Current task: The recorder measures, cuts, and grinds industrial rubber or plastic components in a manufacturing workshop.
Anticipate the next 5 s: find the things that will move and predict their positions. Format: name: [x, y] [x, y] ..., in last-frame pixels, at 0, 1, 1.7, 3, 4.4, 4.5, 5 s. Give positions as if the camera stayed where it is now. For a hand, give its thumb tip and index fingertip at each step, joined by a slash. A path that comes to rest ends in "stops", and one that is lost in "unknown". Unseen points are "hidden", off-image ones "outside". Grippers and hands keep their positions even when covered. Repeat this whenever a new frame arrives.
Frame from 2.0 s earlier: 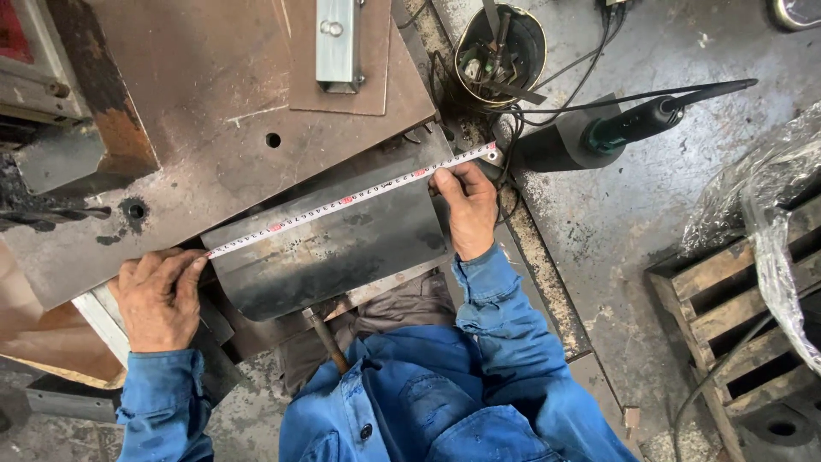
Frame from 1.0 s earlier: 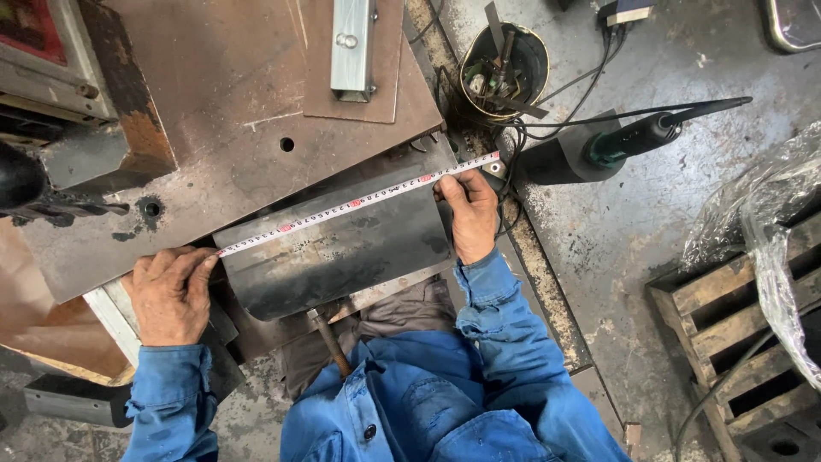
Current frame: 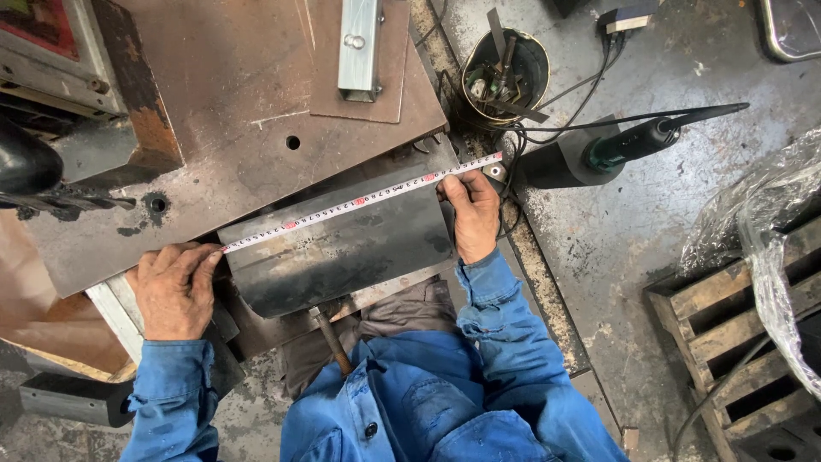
black D-shaped rubber block with bore: [340, 244] [340, 243] [335, 218] [410, 231] [378, 216] [375, 216] [380, 209]
white measuring tape strip: [363, 201] [362, 201] [376, 187] [503, 277] [419, 218] stops
left hand: [217, 257]/[214, 254] [218, 255]/[215, 253] [216, 271]/[217, 264] [301, 285]/[311, 276] [279, 249]/[282, 242] stops
right hand: [450, 180]/[446, 179] [450, 179]/[446, 179] [415, 221]/[442, 175] [475, 279]/[488, 260] [495, 206]/[495, 179] [492, 218]/[485, 183] [499, 208]/[501, 182]

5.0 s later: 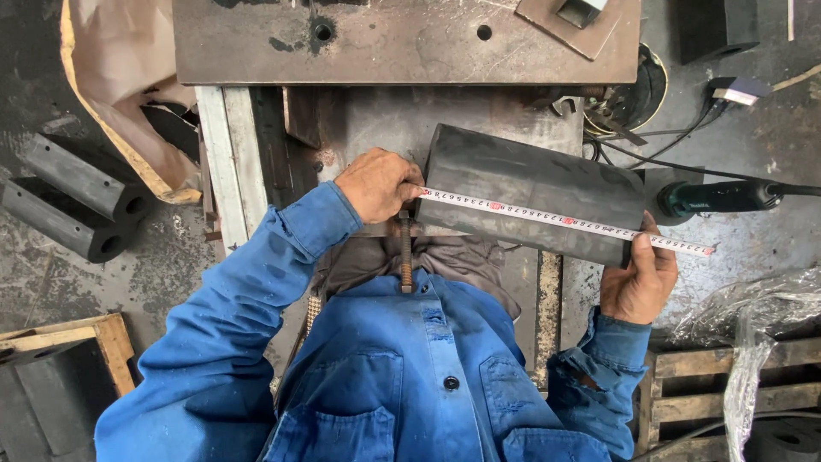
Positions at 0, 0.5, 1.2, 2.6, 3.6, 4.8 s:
black D-shaped rubber block with bore: [531, 195] [532, 194] [505, 198] [541, 215] [539, 193] [546, 217]
white measuring tape strip: [567, 222] [563, 223] [671, 237] [804, 302] [700, 202] [224, 391]
left hand: [422, 194]/[417, 188] [419, 194]/[420, 189] [407, 197]/[406, 187] [403, 198]/[400, 187] [366, 214]/[366, 208] [222, 226]/[216, 226]
right hand: [644, 238]/[647, 216] [643, 242]/[643, 218] [629, 252]/[628, 233] [619, 267]/[615, 257] [645, 259]/[648, 238] [651, 267]/[657, 249]

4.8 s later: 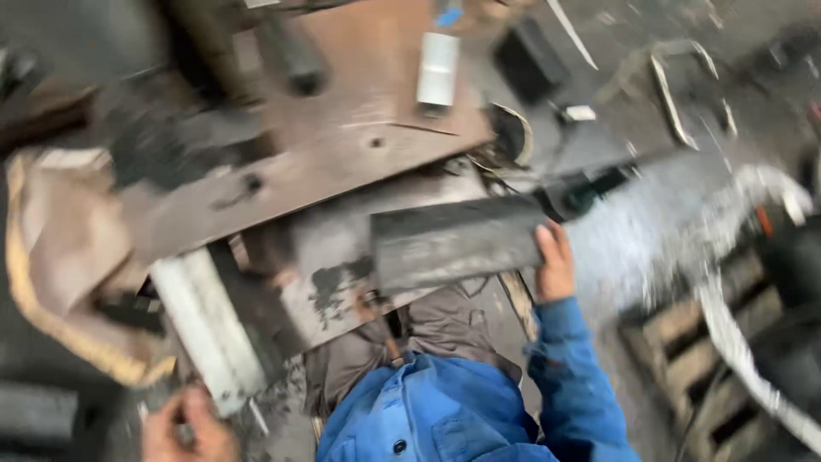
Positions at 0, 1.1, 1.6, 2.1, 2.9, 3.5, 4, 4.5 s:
black D-shaped rubber block with bore: [459, 241] [516, 277] [513, 257] [423, 214] [477, 207] hidden hidden [459, 273]
steel try square: [489, 169] [489, 169] [489, 169] [489, 169] [489, 169] [489, 169] [502, 172] [556, 132]
left hand: [202, 394]/[195, 398] [420, 238]/[406, 238] [477, 271]/[465, 223] [374, 258]/[377, 223] [403, 226]/[399, 207] unknown
right hand: [544, 232]/[543, 219] [604, 297]/[613, 262] [516, 286]/[532, 237] [444, 224]/[439, 198] [451, 275]/[467, 213] [527, 189]/[533, 194] [520, 173]/[519, 172] [606, 126]/[600, 125]

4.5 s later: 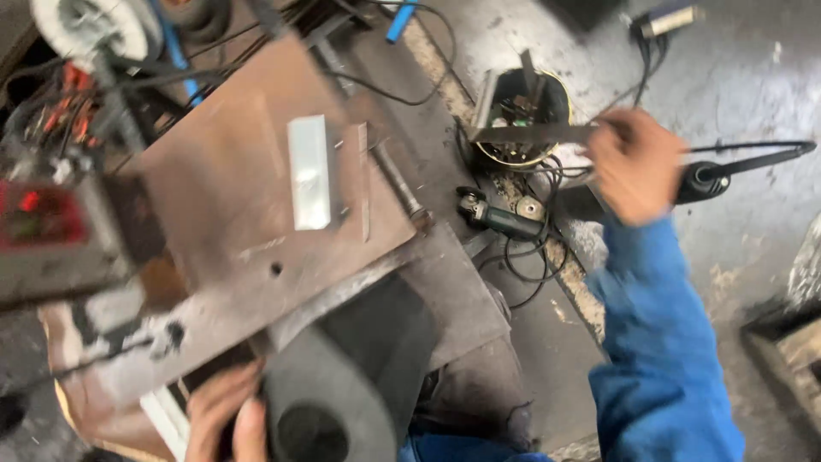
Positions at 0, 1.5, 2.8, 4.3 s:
black D-shaped rubber block with bore: [346, 379] [265, 460] [298, 421] outside
steel try square: [532, 133] [186, 455] [264, 323] [253, 350]
left hand: [252, 398]/[247, 386] outside/[162, 454] [200, 437]/[190, 414] [209, 429]/[200, 417]
right hand: [608, 127]/[601, 122] [356, 315]/[343, 281] [337, 362]/[339, 305] outside

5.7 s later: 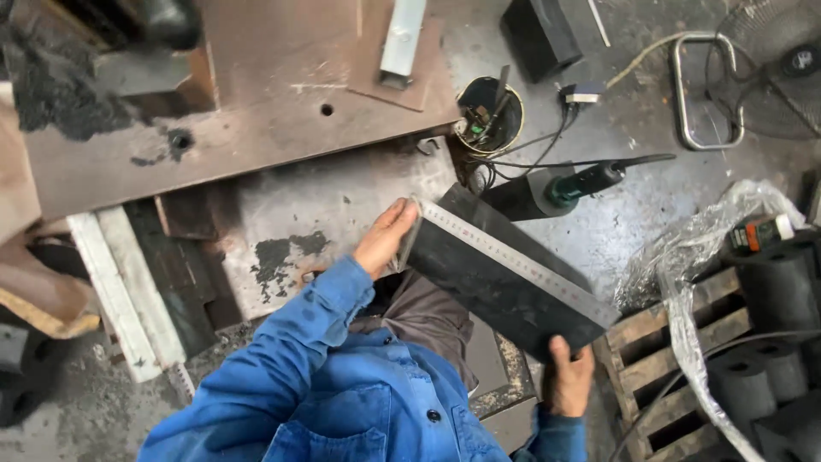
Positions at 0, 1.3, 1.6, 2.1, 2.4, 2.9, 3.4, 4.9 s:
black D-shaped rubber block with bore: [503, 276] [428, 244] [436, 230] [436, 230] [436, 230] [436, 230] [436, 230] [425, 187]
steel try square: [494, 253] [495, 300] [458, 256] [482, 240] [484, 237] [482, 231] [476, 227] [514, 239]
left hand: [410, 210]/[408, 203] [390, 271]/[397, 254] [368, 305]/[359, 289] [389, 304]/[380, 291] [386, 297]/[379, 282] [388, 293]/[382, 279] [385, 294]/[380, 285] [407, 306]/[402, 297]
right hand: [555, 336]/[565, 319] [357, 318]/[344, 316] [493, 311]/[487, 300] [543, 223]/[527, 198] [548, 225]/[531, 213] [540, 224]/[529, 217] [531, 226]/[519, 216] [471, 254]/[484, 233]

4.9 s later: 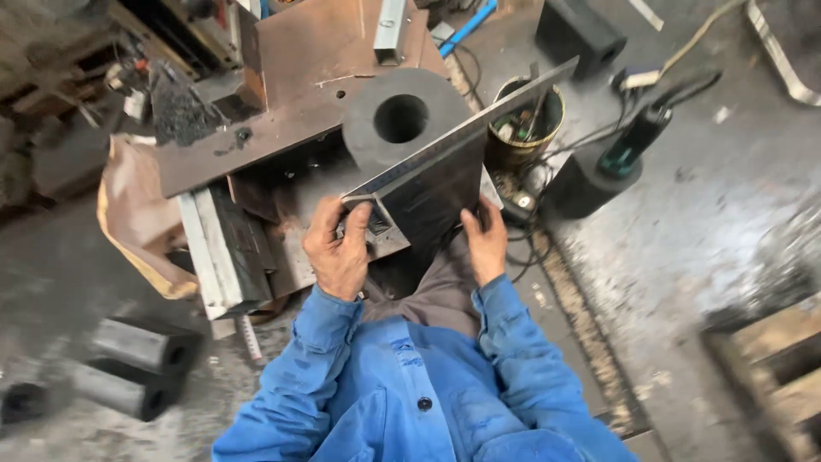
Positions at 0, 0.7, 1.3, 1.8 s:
black D-shaped rubber block with bore: [417, 160] [361, 142] [354, 121] [368, 130]
steel try square: [443, 144] [166, 306] [282, 201] [279, 210]
left hand: [356, 209]/[352, 203] [105, 381]/[128, 379] [268, 253]/[265, 251] [250, 252]/[251, 249]
right hand: [465, 214]/[479, 197] [429, 144]/[438, 108] [416, 133]/[428, 97] [430, 141]/[439, 109]

